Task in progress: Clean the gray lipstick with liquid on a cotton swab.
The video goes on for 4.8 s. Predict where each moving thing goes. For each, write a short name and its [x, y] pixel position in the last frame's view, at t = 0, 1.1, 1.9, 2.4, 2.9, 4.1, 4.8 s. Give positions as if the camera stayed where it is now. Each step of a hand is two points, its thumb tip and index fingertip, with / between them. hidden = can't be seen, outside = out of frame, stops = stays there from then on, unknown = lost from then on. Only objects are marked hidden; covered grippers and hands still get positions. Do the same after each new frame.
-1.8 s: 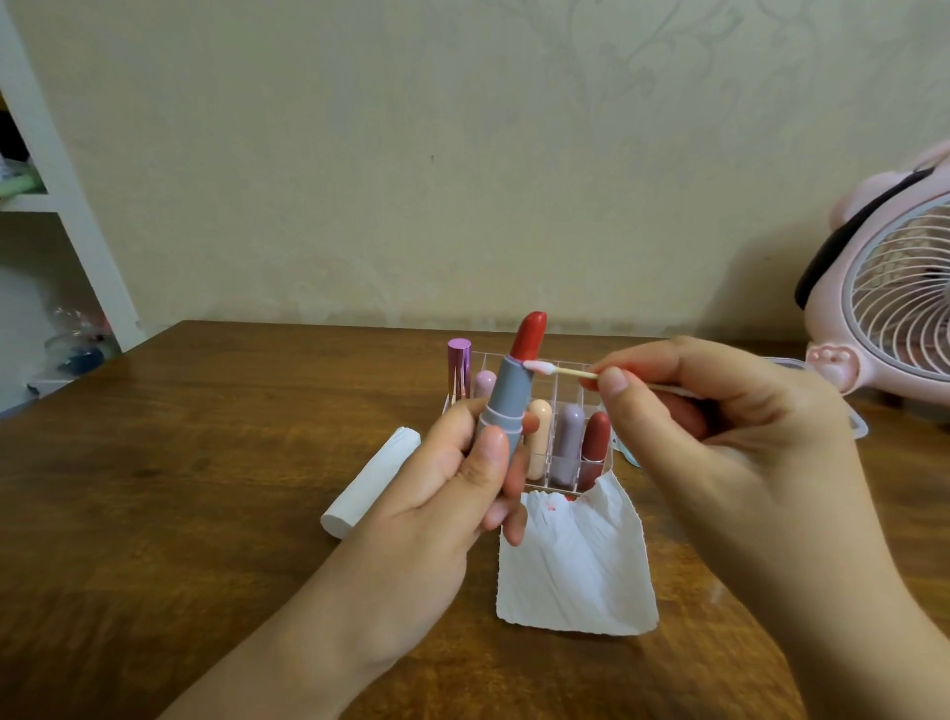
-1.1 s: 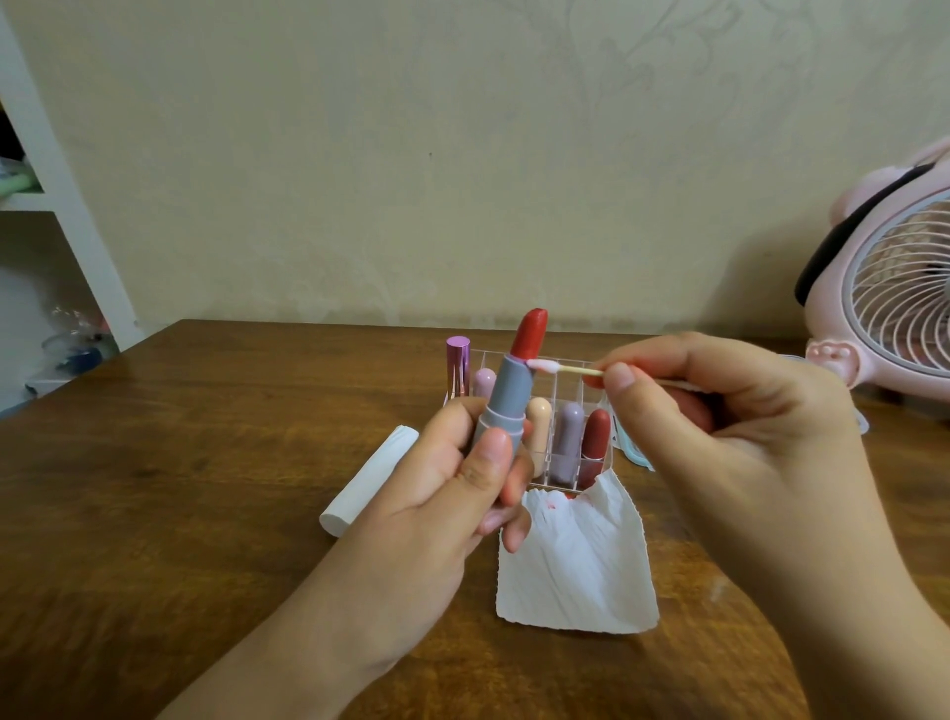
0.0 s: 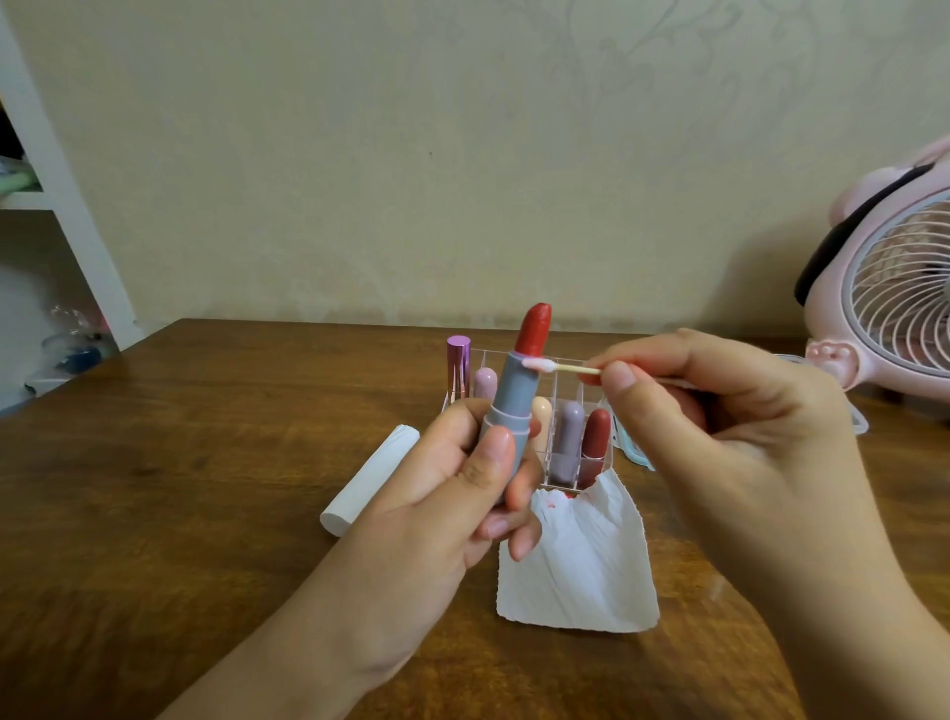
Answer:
left hand: [515, 431]/[568, 429] [539, 433]/[555, 416] [525, 430]/[548, 419] [520, 432]/[565, 438] [523, 435]/[567, 441] [528, 440]/[541, 435] [527, 435]/[550, 432]
right hand: [591, 376]/[585, 391] [595, 379]/[575, 404] [615, 369]/[605, 375] [620, 362]/[604, 372] [618, 368]/[598, 373] [588, 387]/[588, 411] [604, 366]/[594, 358]

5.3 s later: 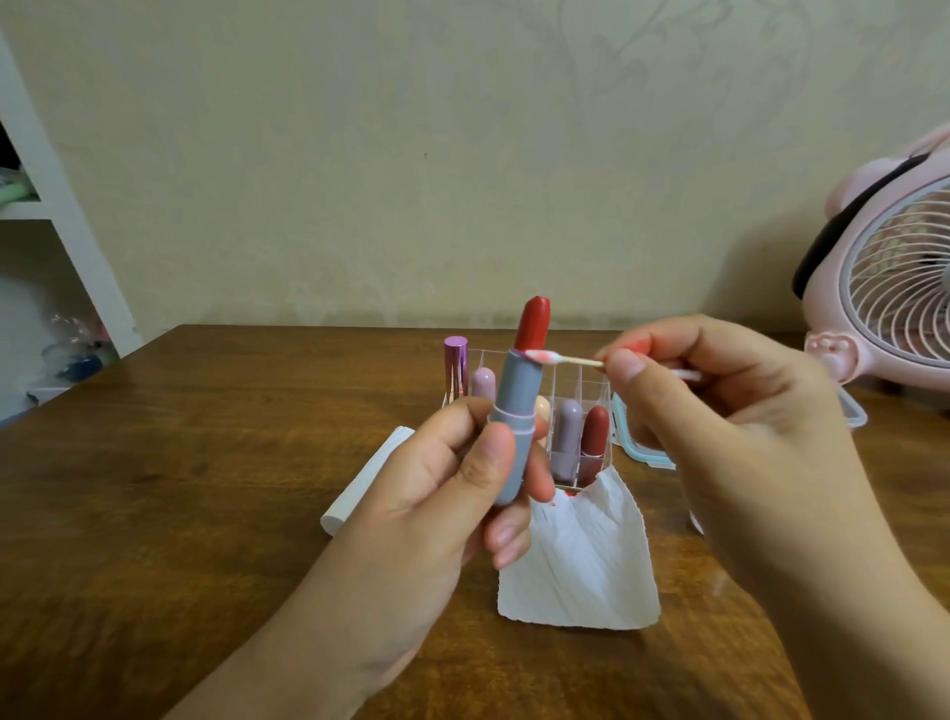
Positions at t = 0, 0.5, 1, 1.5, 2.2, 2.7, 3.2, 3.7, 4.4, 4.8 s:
right hand: [597, 353]/[589, 360] [606, 366]/[589, 375] [612, 363]/[595, 371] [608, 360]/[587, 370] [627, 354]/[600, 359] [608, 362]/[589, 358] [618, 359]/[595, 355] [619, 360]/[594, 361] [624, 351]/[595, 365] [630, 348]/[608, 367]

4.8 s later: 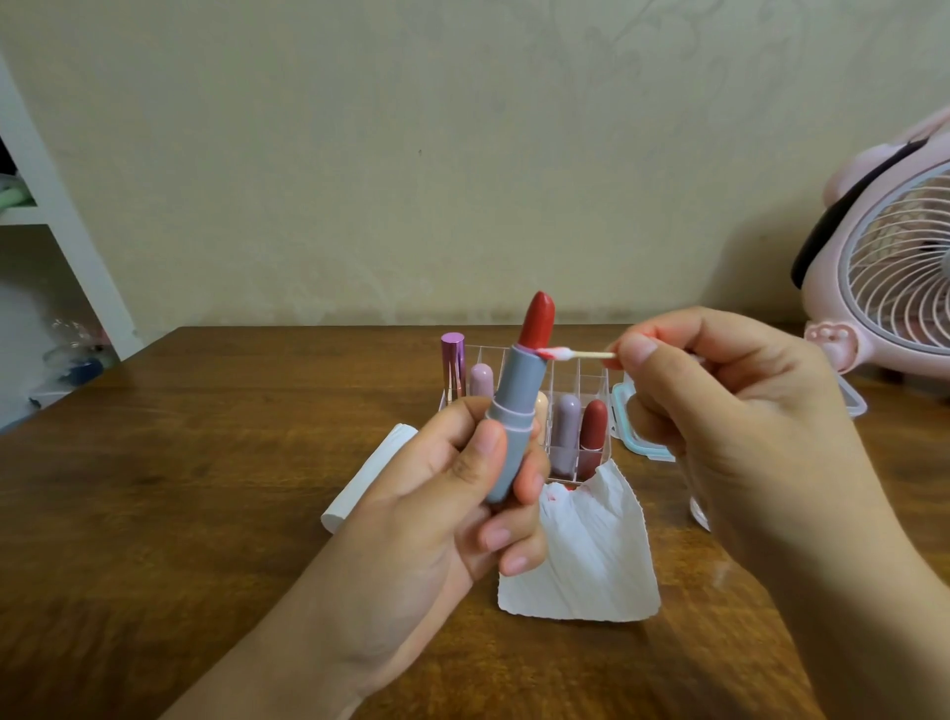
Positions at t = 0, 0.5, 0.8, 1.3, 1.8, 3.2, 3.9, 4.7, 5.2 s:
gray lipstick with red tip: [517, 396] [515, 398] [501, 392] [493, 389] [495, 386] [512, 394] [521, 400] [518, 397] [512, 391]
wooden cotton swab: [619, 355] [624, 355] [583, 378] [566, 387] [572, 385] [605, 370] [607, 375] [603, 386] [593, 394]
left hand: [521, 420]/[556, 431] [492, 414]/[565, 439] [474, 387]/[557, 435] [478, 389]/[552, 424] [474, 403]/[543, 420] [511, 427]/[569, 426] [523, 415]/[573, 443] [511, 428]/[571, 440] [507, 422]/[566, 435]
right hand: [623, 340]/[601, 359] [605, 346]/[607, 363] [585, 369]/[568, 388] [577, 382]/[555, 395] [560, 385]/[556, 392] [615, 380]/[592, 373] [615, 380]/[590, 382] [614, 385]/[588, 397] [602, 395]/[577, 406]

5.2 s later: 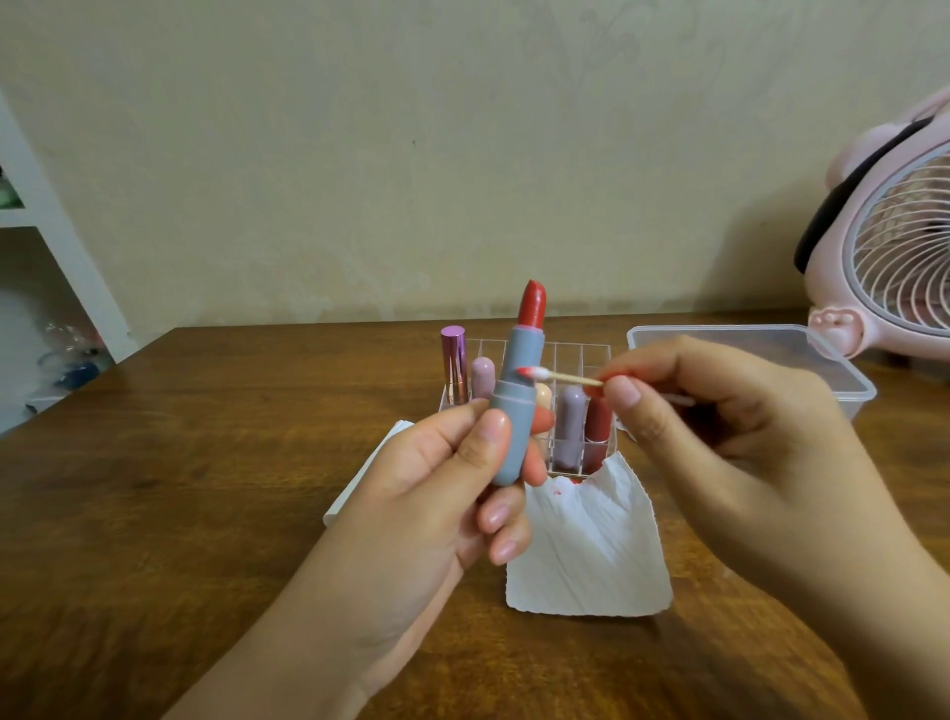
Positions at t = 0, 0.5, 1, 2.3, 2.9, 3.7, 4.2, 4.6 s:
wooden cotton swab: [601, 384] [600, 390] [599, 388] [619, 363] [596, 393] [615, 368] stops
left hand: [512, 416]/[574, 427] [519, 413]/[569, 418] [532, 394]/[568, 416] [522, 427]/[541, 404] [508, 418]/[545, 407] [519, 417]/[553, 431] [538, 413]/[554, 433] [527, 433]/[532, 413]
right hand: [612, 384]/[584, 397] [606, 391]/[581, 405] [609, 388]/[579, 403] [630, 368]/[607, 369] [600, 400]/[571, 405] [624, 374]/[601, 377] stops

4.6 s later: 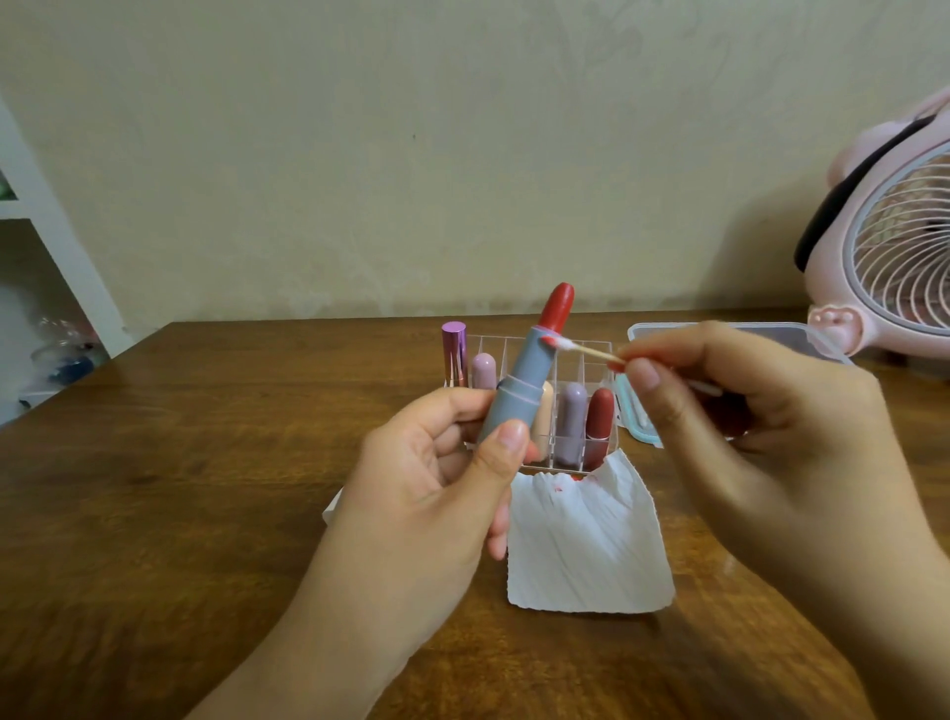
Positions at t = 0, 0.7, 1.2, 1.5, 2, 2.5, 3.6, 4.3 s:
wooden cotton swab: [626, 362] [620, 362] [632, 358] [619, 370] [608, 373] [614, 363] [584, 398] [613, 369]
left hand: [532, 429]/[537, 409] [542, 415]/[560, 405] [538, 428]/[568, 421] [535, 429]/[566, 413] [538, 429]/[562, 420] [543, 403]/[568, 431] [520, 425]/[546, 407] [541, 418]/[560, 435]
right hand: [638, 367]/[609, 374] [633, 363]/[602, 364] [638, 357]/[612, 375] [619, 370]/[600, 384] [615, 375]/[592, 387] [602, 373]/[599, 386] [582, 400]/[576, 418] [618, 382]/[597, 390]

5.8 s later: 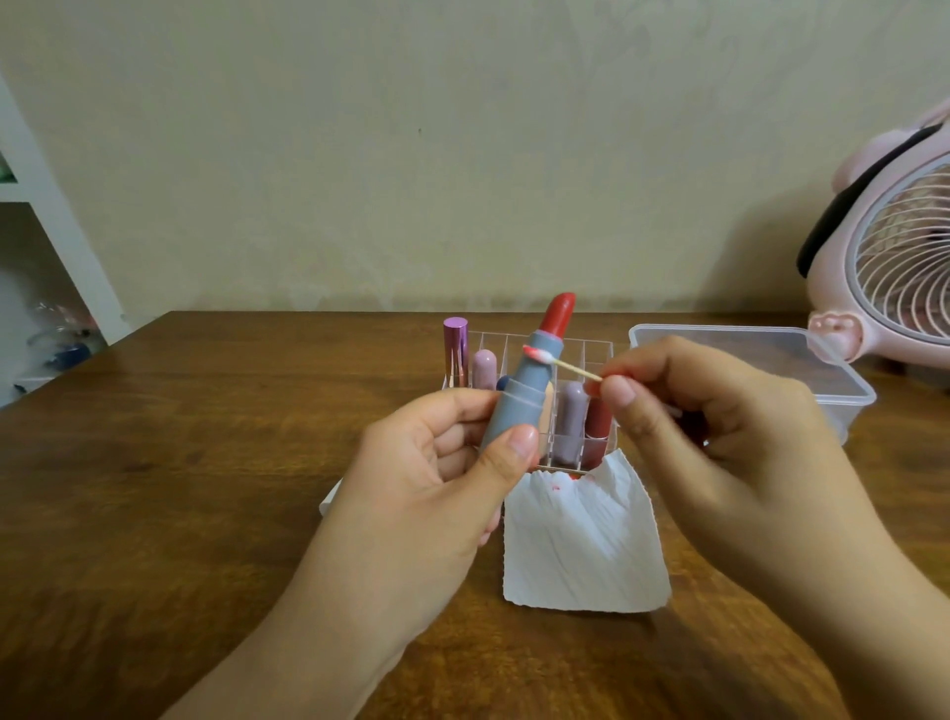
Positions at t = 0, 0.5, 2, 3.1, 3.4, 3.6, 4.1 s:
wooden cotton swab: [601, 379] [601, 379] [590, 387] [590, 394] [579, 396] [599, 392] [610, 390]
left hand: [543, 437]/[542, 400] [549, 436]/[545, 395] [551, 449]/[524, 403] [517, 413]/[572, 380] [557, 417]/[574, 375] [526, 409]/[560, 389] [513, 404]/[581, 400]
right hand: [599, 387]/[595, 409] [603, 387]/[591, 422] [588, 390]/[582, 430] [589, 387]/[577, 409] [591, 396]/[570, 430] [606, 388]/[588, 410] [603, 371]/[613, 420]

